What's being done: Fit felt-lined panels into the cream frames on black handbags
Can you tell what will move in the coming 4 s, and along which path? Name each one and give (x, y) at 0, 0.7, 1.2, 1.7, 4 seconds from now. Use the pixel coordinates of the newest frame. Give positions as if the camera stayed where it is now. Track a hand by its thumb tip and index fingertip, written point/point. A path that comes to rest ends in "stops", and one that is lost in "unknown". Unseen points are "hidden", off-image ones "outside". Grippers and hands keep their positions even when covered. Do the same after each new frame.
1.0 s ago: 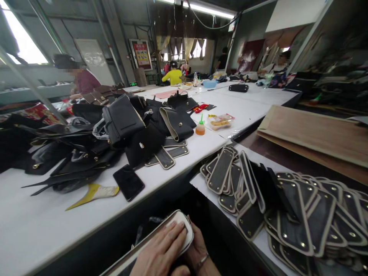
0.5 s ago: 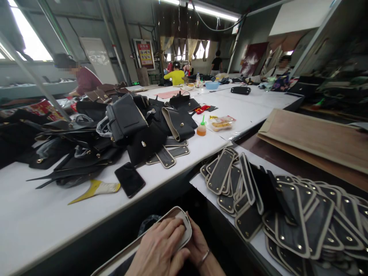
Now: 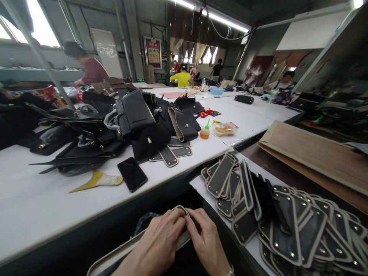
black handbag with cream frame and felt-lined panel: (137, 247) (154, 250) (156, 251) (137, 247) (146, 248)
left hand: (178, 230)/(188, 227) (179, 211)/(180, 220) (176, 211)/(189, 212) (171, 251)/(184, 237) (162, 222)/(170, 217)
right hand: (188, 217)/(184, 211) (185, 216)/(186, 231) (185, 223)/(185, 216) (187, 208)/(178, 210) (155, 204)/(157, 209)

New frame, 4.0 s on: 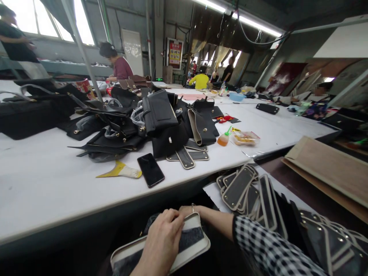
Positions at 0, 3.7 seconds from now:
black handbag with cream frame and felt-lined panel: (160, 245) (162, 256)
left hand: (180, 223)/(187, 220) (133, 221)/(131, 234)
right hand: (168, 203)/(170, 208) (125, 250)/(115, 248)

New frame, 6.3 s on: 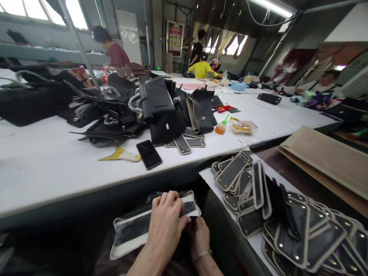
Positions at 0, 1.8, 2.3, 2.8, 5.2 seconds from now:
black handbag with cream frame and felt-lined panel: (151, 225) (154, 223) (154, 218) (144, 226) (167, 217)
right hand: (198, 213)/(190, 216) (136, 268)/(127, 255) (130, 265)/(125, 250) (155, 225)/(147, 217) (180, 203)/(178, 206)

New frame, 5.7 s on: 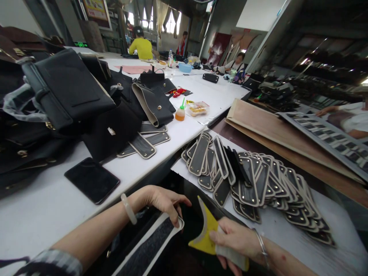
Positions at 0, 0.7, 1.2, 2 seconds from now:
yellow curved pry tool: (212, 234) (190, 234) (188, 233) (186, 236)
left hand: (177, 240)/(193, 209) (181, 227)/(187, 191) (178, 225)/(185, 188) (174, 225)/(184, 185)
right hand: (207, 232)/(221, 259) (188, 230)/(193, 241) (190, 230)/(194, 240) (187, 232)/(189, 247)

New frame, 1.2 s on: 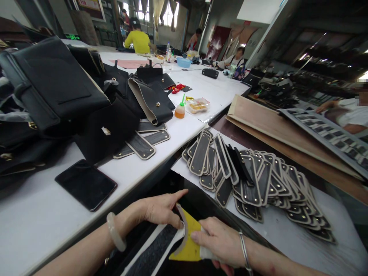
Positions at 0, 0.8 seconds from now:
right hand: (194, 236)/(198, 247) (191, 238)/(192, 254)

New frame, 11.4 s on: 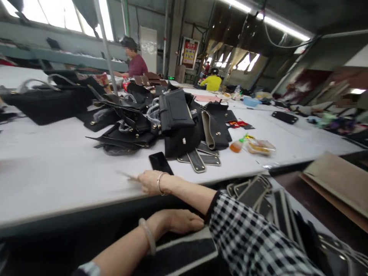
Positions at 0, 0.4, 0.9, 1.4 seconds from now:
black handbag with cream frame and felt-lined panel: hidden (176, 255) (187, 248) (191, 246)
yellow curved pry tool: hidden (226, 209) (217, 225) (218, 227)

